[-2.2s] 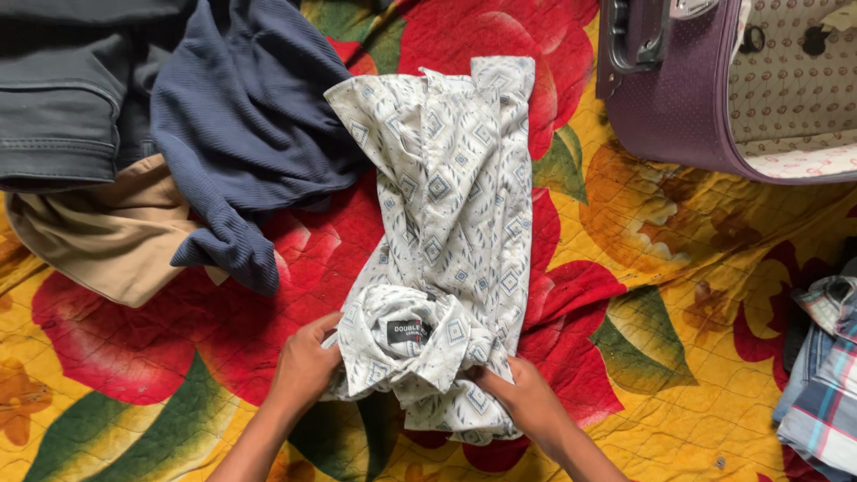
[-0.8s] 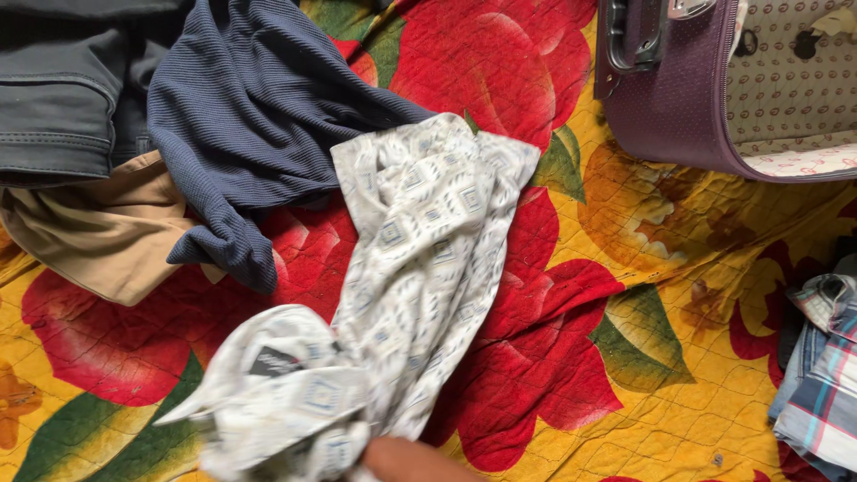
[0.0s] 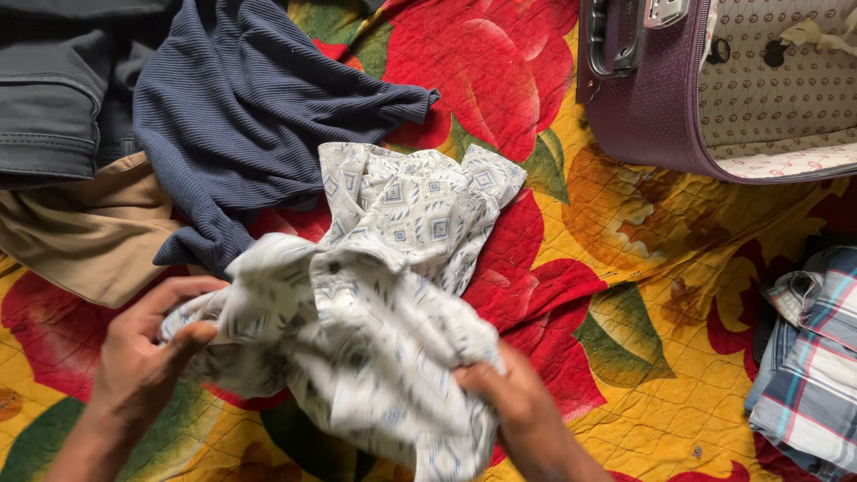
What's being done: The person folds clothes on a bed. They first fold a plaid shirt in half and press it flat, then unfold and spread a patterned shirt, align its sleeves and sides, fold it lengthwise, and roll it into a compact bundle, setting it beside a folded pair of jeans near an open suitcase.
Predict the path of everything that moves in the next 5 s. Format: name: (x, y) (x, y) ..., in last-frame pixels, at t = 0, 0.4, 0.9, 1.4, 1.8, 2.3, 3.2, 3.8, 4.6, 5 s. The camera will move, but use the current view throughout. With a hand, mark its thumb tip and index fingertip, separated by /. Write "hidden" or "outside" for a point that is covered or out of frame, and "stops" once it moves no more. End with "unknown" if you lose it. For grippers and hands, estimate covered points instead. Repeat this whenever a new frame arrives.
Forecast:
white shirt with blue diamond pattern: (375, 308) (361, 308) (383, 302) (360, 312) (369, 259) (377, 230) (426, 274) (402, 344) (435, 307) (437, 311)
left hand: (212, 329)/(221, 295) (161, 332)/(166, 275) (182, 380)/(187, 347) (117, 329)/(122, 303) (258, 280)/(273, 263) (468, 295)/(440, 219) (396, 254)/(333, 213) (314, 225)/(278, 232) (320, 287)/(269, 266) (311, 226)/(275, 187)
right hand: (459, 372)/(427, 340) (381, 475)/(362, 398) (520, 338)/(503, 288) (480, 420)/(456, 361) (465, 239)/(472, 196) (426, 211)/(419, 180) (498, 296)/(481, 300) (485, 357)/(477, 333) (568, 247)/(564, 212) (500, 249)/(503, 232)

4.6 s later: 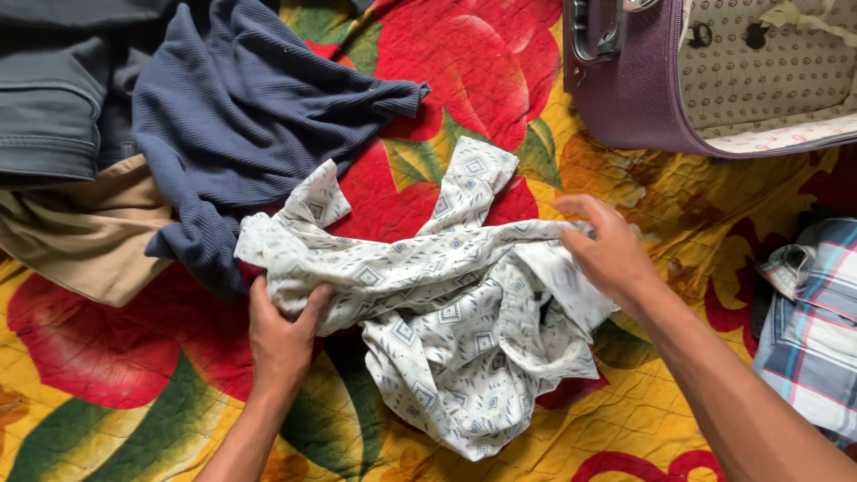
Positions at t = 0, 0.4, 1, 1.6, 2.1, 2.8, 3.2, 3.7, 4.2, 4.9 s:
white shirt with blue diamond pattern: (435, 301) (438, 304) (451, 288) (457, 295) (453, 296) (441, 294) (441, 297) (460, 292) (460, 285) (471, 296)
left hand: (321, 286)/(270, 268) (309, 221)/(272, 186) (375, 330)/(335, 283) (390, 289)/(377, 278) (358, 345)/(330, 319) (309, 237)/(299, 220) (325, 215)/(283, 192) (382, 329)/(346, 255) (372, 330)/(345, 275) (372, 329)/(366, 273)
right hand: (565, 236)/(559, 202) (497, 241)/(500, 225) (581, 196)/(585, 184) (516, 247)/(521, 250) (550, 236)/(553, 230) (525, 269)/(545, 236) (516, 317)/(548, 254) (581, 254)/(591, 235) (437, 377)/(440, 340) (461, 423)/(477, 420)

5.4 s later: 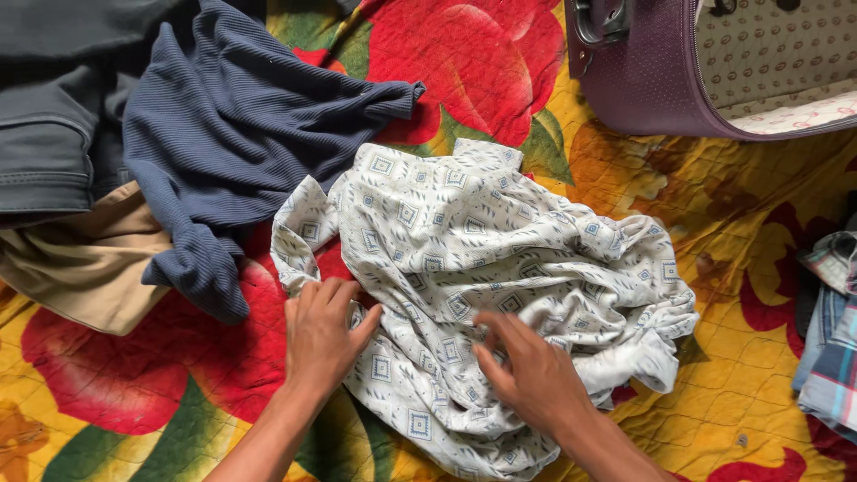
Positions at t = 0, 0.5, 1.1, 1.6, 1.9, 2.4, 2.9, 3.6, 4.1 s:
white shirt with blue diamond pattern: (475, 292) (470, 312) (472, 303) (473, 305) (469, 311) (476, 288) (467, 285) (480, 284) (492, 284)
left hand: (379, 309)/(361, 291) (391, 278)/(375, 286) (346, 254)/(340, 239) (304, 265)/(290, 245) (272, 244)/(285, 255) (308, 257)/(300, 249) (298, 254)/(300, 249) (295, 252)/(300, 250) (297, 259)/(299, 258)
right hand: (478, 351)/(477, 318) (444, 232)/(459, 182) (487, 195)/(494, 187) (464, 217)/(475, 196) (467, 217)/(464, 216) (515, 109)/(517, 98) (473, 229)/(493, 172) (511, 302)/(520, 260) (471, 428)/(461, 401)

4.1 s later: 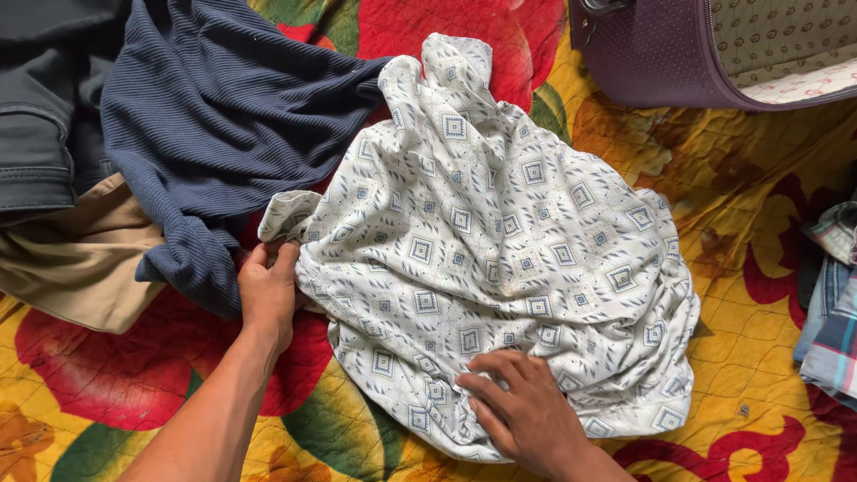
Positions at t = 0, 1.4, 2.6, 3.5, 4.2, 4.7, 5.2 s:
left hand: (294, 247)/(296, 246) (447, 273)/(444, 220) (435, 278)/(433, 228) stops
right hand: (476, 407)/(465, 381) (451, 313)/(467, 345) (502, 298)/(498, 294) (501, 292)/(507, 307) (466, 332)/(483, 312) (468, 330)/(486, 320) (467, 327)/(482, 319)

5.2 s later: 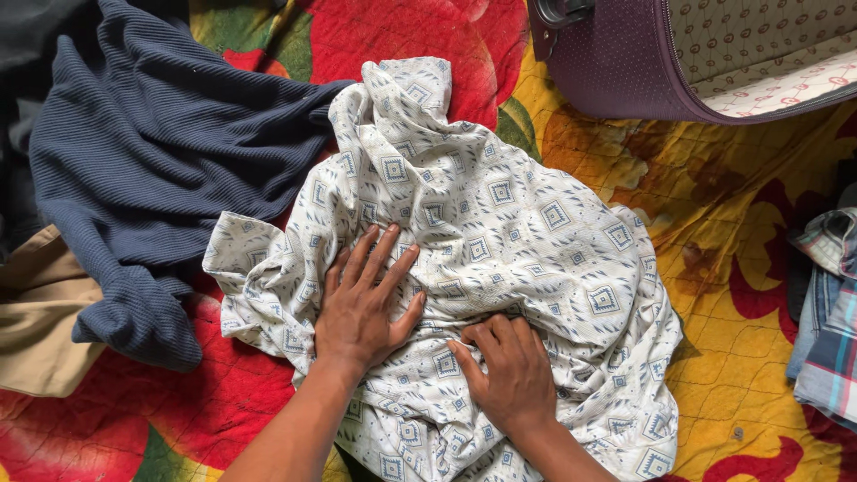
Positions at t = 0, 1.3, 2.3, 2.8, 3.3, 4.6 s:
left hand: (420, 297)/(415, 246) (428, 291)/(422, 242) (377, 338)/(363, 281) (373, 333)/(364, 279) (370, 326)/(363, 274) (299, 276)/(267, 249)
right hand: (452, 349)/(468, 340) (456, 355)/(474, 345) (457, 359)/(473, 344) (458, 356)/(473, 346) (377, 467)/(386, 430) (410, 408)/(412, 390)

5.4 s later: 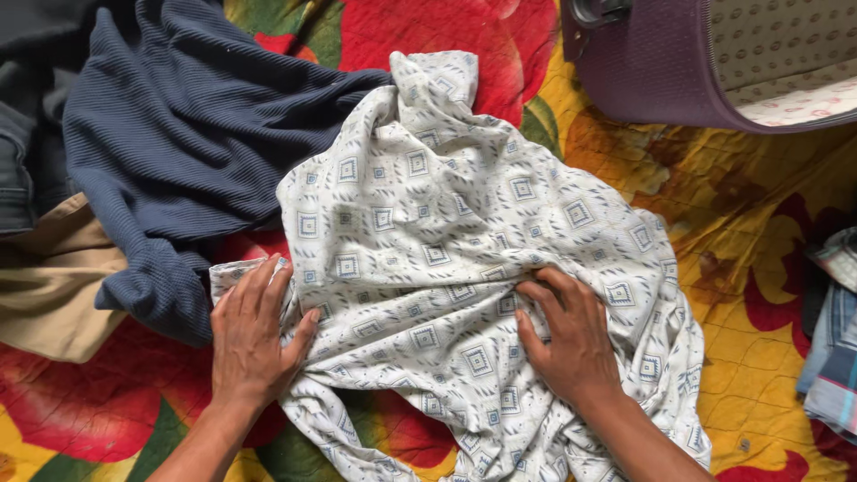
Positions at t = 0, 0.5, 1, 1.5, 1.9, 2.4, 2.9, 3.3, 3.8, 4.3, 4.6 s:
white shirt with blue diamond pattern: (479, 274) (482, 281) (481, 282) (480, 279) (480, 275) (475, 277) (477, 279) (462, 292) (442, 285) (438, 289) (447, 291)
left hand: (314, 316)/(284, 265) (299, 332)/(283, 277) (299, 338)/(282, 282) (299, 333)/(283, 277) (298, 329)/(282, 274) (292, 327)/(283, 278) (293, 325)/(282, 286) (277, 320)/(265, 279) (253, 326)/(237, 291) (248, 334)/(231, 298) (260, 338)/(245, 297)
right hand: (520, 318)/(525, 286) (522, 324)/(531, 301) (526, 330)/(534, 307) (526, 321)/(537, 299) (526, 317)/(532, 297) (492, 377)/(501, 340) (459, 329)/(468, 283) (475, 381)/(480, 338) (480, 396)/(492, 347) (478, 402)/(491, 354) (490, 402)/(500, 354)

